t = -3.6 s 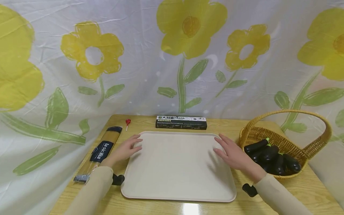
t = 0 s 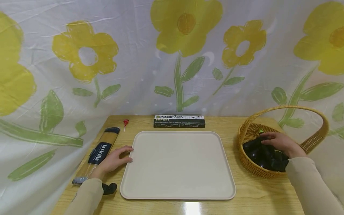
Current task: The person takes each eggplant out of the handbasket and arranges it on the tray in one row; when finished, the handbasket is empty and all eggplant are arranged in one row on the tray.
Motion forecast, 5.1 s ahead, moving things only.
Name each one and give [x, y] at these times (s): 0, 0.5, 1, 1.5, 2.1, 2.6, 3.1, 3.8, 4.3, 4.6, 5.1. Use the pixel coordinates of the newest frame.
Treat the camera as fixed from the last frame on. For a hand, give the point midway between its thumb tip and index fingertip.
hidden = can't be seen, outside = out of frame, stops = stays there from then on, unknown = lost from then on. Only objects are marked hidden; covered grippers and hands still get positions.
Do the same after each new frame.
dark purple eggplant: [267, 150] [267, 151] [267, 151] [263, 154] [249, 159] [224, 159] [199, 151] [173, 150] [156, 153] [150, 156] [149, 158]
right hand: [255, 138] [255, 140] [255, 137] [251, 145] [239, 150] [216, 150] [191, 145] [166, 146] [149, 148] [143, 151] [144, 152]

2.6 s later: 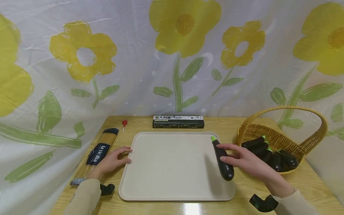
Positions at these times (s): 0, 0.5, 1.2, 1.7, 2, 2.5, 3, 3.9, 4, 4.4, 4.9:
dark purple eggplant: [223, 159] [198, 152] [172, 151] [155, 153] [149, 157] stops
right hand: [214, 151] [190, 146] [165, 146] [148, 148] [142, 152] [142, 153] stops

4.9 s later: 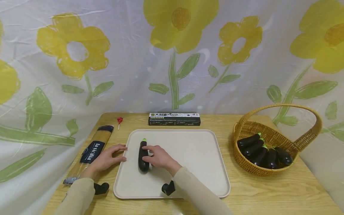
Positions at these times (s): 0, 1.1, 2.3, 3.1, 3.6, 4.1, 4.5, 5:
right hand: [140, 152] [224, 142] [258, 126] [248, 129] [247, 127] [253, 132] stops

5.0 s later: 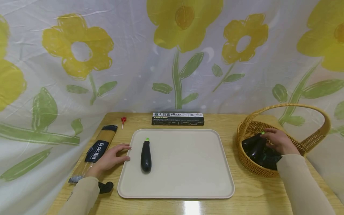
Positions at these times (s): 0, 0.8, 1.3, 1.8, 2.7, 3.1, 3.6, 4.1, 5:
dark purple eggplant: [258, 149] [258, 149] [259, 142] [258, 141] [261, 145] [257, 156] [248, 161] [220, 157] [176, 156]
right hand: [256, 132] [252, 136] [254, 127] [251, 126] [251, 135] [247, 146] [235, 151] [210, 149] [168, 149]

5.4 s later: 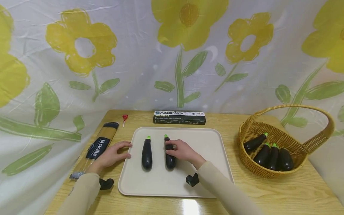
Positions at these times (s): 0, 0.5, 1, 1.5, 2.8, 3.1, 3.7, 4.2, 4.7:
dark purple eggplant: [169, 153] [161, 151] stops
right hand: [162, 147] [154, 145] [154, 146] [154, 147] [155, 147] [157, 146] [189, 147] [242, 141] [261, 129]

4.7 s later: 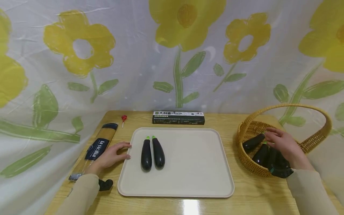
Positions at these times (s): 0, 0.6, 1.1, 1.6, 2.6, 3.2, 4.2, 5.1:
right hand: [259, 129] [258, 130] [251, 129] [251, 129] unknown

